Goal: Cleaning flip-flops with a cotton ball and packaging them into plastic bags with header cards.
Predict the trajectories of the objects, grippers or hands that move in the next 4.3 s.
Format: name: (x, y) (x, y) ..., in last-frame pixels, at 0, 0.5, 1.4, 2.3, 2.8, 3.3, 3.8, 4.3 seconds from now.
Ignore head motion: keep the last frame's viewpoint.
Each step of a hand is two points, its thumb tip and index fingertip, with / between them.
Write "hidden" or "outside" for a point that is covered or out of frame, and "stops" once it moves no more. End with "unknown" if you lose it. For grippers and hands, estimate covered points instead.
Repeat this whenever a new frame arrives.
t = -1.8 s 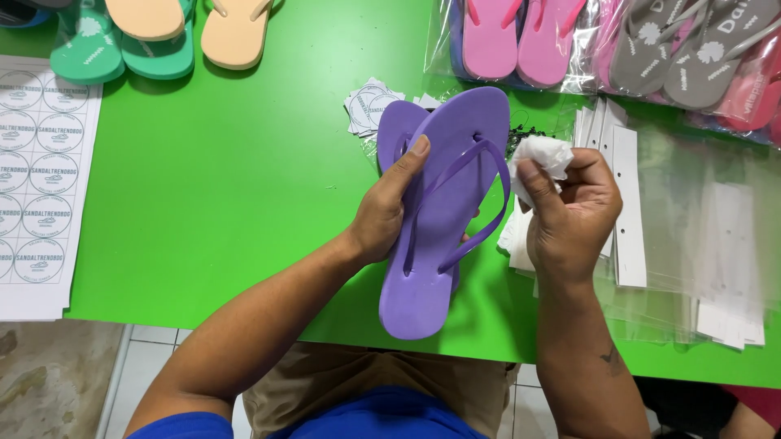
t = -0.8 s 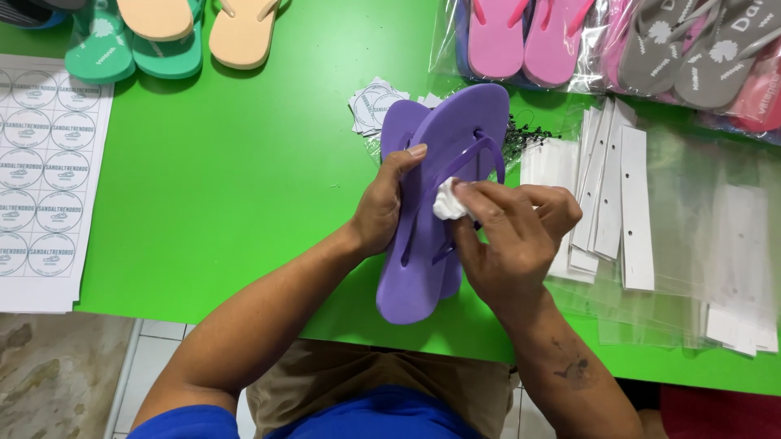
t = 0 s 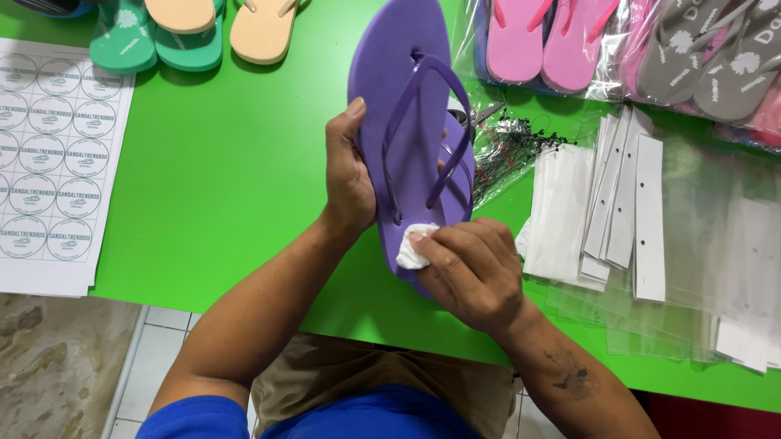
purple flip-flop: (406, 137) (406, 136) (417, 282) (432, 215) (414, 161) (362, 111) (356, 95) (431, 107)
crumpled white tissue: (415, 245) (409, 267) (513, 217) (537, 171) (462, 224) (470, 213) (459, 221) (556, 173)
left hand: (358, 89)/(414, 118) (367, 96)/(409, 111) (459, 245)/(459, 241) (432, 159)/(428, 166) (383, 106)/(379, 124) (306, 88)/(309, 110) (292, 97)/(298, 85) (274, 118)/(346, 90)
right hand: (423, 246)/(416, 244) (418, 262)/(409, 263) (513, 212)/(507, 215) (526, 171)/(540, 167) (451, 222)/(457, 219) (459, 213)/(469, 207) (457, 219)/(461, 210) (547, 173)/(558, 167)

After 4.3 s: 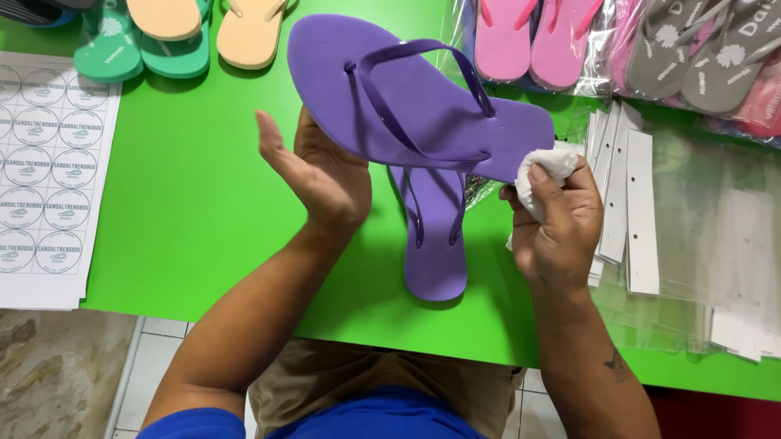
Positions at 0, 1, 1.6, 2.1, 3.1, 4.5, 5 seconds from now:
purple flip-flop: (417, 107) (400, 274) (403, 275) (401, 281) (405, 287) (396, 176) (355, 99)
crumpled white tissue: (544, 171) (512, 182) (462, 207) (467, 214) (460, 214) (466, 224) (454, 234)
left hand: (258, 123)/(331, 93) (456, 235)/(456, 238) (458, 218)/(454, 223) (460, 226)/(462, 226) (461, 235)/(462, 235) (401, 100)/(397, 103) (305, 62)/(304, 54)
right hand: (535, 171)/(546, 164) (510, 178)/(504, 171) (455, 201)/(460, 196) (455, 210)/(466, 206) (452, 209)/(470, 214) (459, 227)/(468, 218) (446, 242)/(453, 226)

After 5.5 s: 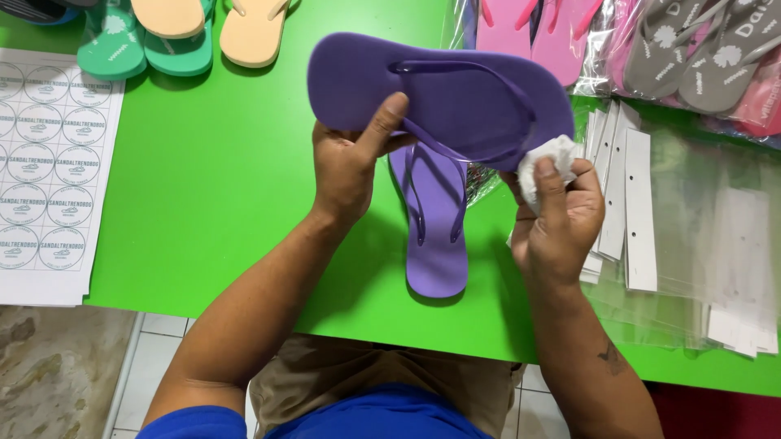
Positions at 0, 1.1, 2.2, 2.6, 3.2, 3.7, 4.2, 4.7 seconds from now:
purple flip-flop: (442, 102) (441, 222) (421, 149) (492, 94) (438, 134) (421, 146) (408, 146) (342, 157)
crumpled white tissue: (547, 163) (536, 161) (483, 201) (518, 171) (485, 200) (477, 207) (463, 216) (533, 176)
left hand: (401, 99)/(386, 84) (459, 162)/(455, 167) (397, 85)/(398, 100) (463, 187)/(458, 177) (375, 93)/(395, 110) (415, 90)/(402, 94) (398, 103)/(397, 81) (316, 90)/(292, 103)
right hand: (548, 161)/(554, 165) (534, 160)/(546, 157) (457, 213)/(456, 204) (494, 169)/(493, 167) (461, 207)/(464, 210) (451, 213)/(454, 216) (438, 224)/(446, 227) (525, 164)/(520, 154)

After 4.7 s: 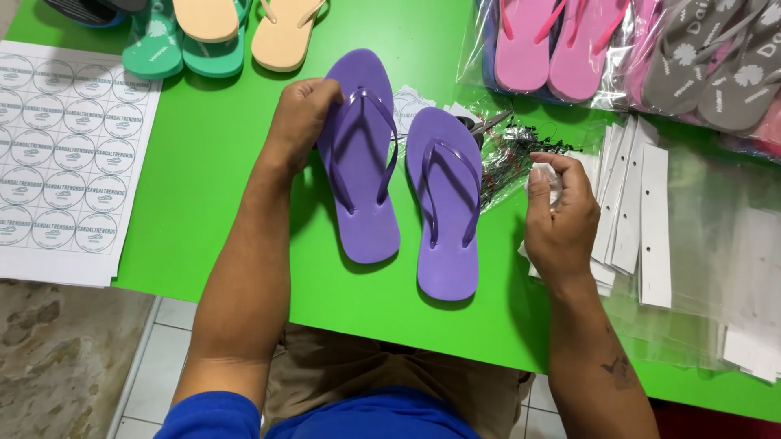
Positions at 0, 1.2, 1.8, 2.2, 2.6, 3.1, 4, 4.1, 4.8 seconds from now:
purple flip-flop: (360, 159) (365, 208) (359, 208) (355, 193) stops
purple flip-flop: (447, 204) (441, 200) (425, 197) (425, 181) stops
crumpled white tissue: (544, 180) hidden (513, 201) stops
thin black tag string: hidden hidden hidden hidden hidden hidden (565, 122) (566, 121) (601, 108)
left hand: (338, 94)/(316, 105) (358, 156)/(359, 141) (360, 136)/(362, 120) (491, 227)/(487, 186) (505, 271)/(490, 189) stops
right hand: (538, 173)/(533, 162) (477, 185)/(477, 164) (441, 193)/(458, 163) (559, 149)/(552, 154) (586, 128)/(582, 126) (544, 134)/(536, 123) (575, 107)/(580, 115) (581, 105)/(583, 115) (617, 88)/(614, 94)

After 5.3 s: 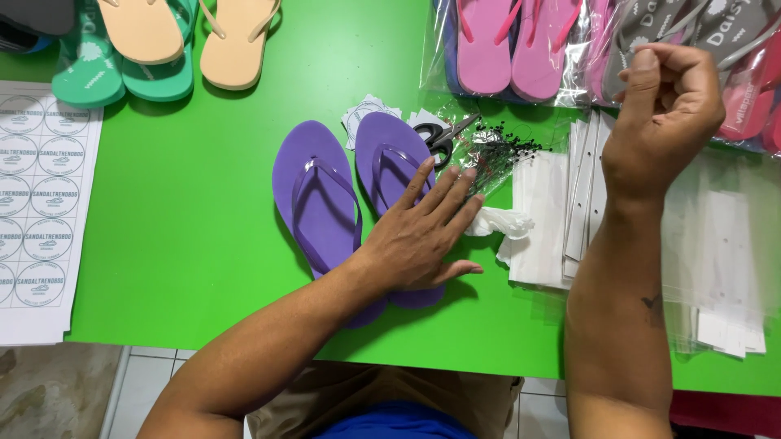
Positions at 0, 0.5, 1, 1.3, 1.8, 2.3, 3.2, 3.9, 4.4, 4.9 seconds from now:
thin black tag string: (622, 71) (457, 171) (432, 163) (434, 163) hidden hidden (383, 185) stops
left hand: (484, 275)/(483, 195) (447, 195)/(450, 184) (434, 181)/(438, 171) (356, 169)/(343, 171) (363, 207)/(359, 186) (355, 200)/(344, 200) (380, 183)/(384, 161) (382, 186)/(386, 168) (381, 188)/(381, 176) (379, 193)/(383, 181)
right hand: (652, 49)/(642, 54) (460, 171)/(459, 157) (440, 156)/(437, 146) (446, 172)/(443, 160) (403, 182)/(410, 183) (400, 195)/(424, 197) (416, 178)/(415, 178) (396, 189)/(399, 180) (390, 192)/(392, 189) (387, 197)/(391, 193)

